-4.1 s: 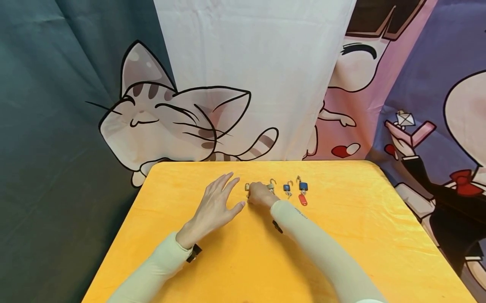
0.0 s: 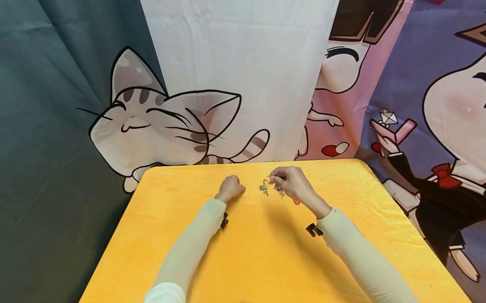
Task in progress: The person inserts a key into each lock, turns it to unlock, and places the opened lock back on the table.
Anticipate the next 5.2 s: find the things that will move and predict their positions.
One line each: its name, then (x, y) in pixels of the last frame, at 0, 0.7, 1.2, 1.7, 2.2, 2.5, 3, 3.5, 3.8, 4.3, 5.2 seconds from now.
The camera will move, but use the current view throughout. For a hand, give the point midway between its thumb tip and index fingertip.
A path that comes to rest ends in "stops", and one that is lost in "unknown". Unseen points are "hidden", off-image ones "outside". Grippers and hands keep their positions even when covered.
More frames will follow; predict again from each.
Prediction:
small brass padlock: hidden hidden (242, 187) (241, 181) (243, 172) (247, 169) (250, 165) (252, 166) (251, 166) (250, 174) (253, 181)
small metal key: (270, 177) (270, 178) (269, 178) (270, 175) (270, 172) (270, 174) (268, 176) (266, 178) (263, 179) (259, 182) (260, 186)
left hand: (239, 188) (238, 190) (238, 189) (239, 187) (245, 175) (248, 172) (252, 169) (252, 167) (249, 169) (248, 175) (250, 182)
right hand: (270, 180) (270, 181) (271, 182) (272, 179) (273, 177) (271, 177) (270, 180) (269, 182) (266, 185) (263, 188) (262, 192)

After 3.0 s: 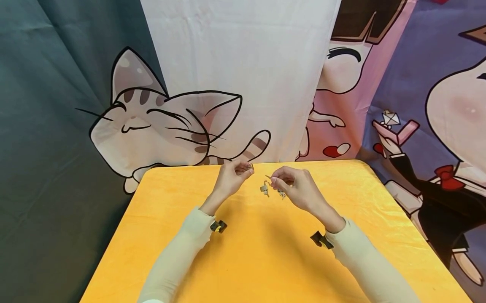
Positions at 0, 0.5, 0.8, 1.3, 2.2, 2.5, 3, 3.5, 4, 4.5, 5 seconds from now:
small brass padlock: (251, 167) (253, 168) (251, 168) (251, 177) (253, 183) (254, 184) (256, 188) stops
small metal key: (269, 178) (267, 179) (264, 181) (260, 185) (261, 189) (262, 190) (262, 192) (262, 193) (261, 195) stops
left hand: (252, 170) (253, 169) (250, 171) (248, 177) (251, 184) (251, 186) (254, 189) (256, 191) stops
right hand: (271, 182) (270, 184) (267, 187) (263, 191) (263, 194) (262, 195) (261, 197) (261, 197) (259, 199) (260, 202) (260, 204)

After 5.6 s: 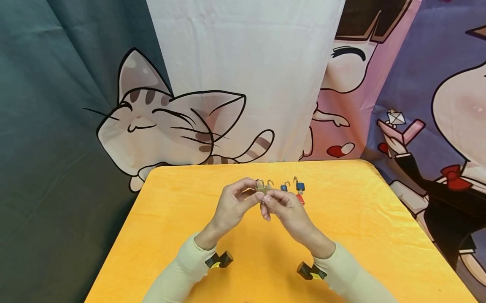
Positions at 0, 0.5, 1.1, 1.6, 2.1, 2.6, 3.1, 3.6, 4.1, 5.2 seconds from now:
small brass padlock: (260, 189) (262, 187) (264, 189) (264, 188) (263, 189) (258, 183) (255, 179) (255, 180) (254, 184) (252, 187)
small metal key: (263, 198) hidden hidden hidden hidden hidden (253, 189) (253, 189) (252, 192) (252, 193)
left hand: (263, 193) (263, 193) (260, 190) (261, 192) (260, 190) (258, 187) (255, 182) (255, 183) (254, 186) (248, 187)
right hand: (261, 202) (266, 196) (265, 193) (268, 192) (272, 195) (276, 188) (282, 188) stops

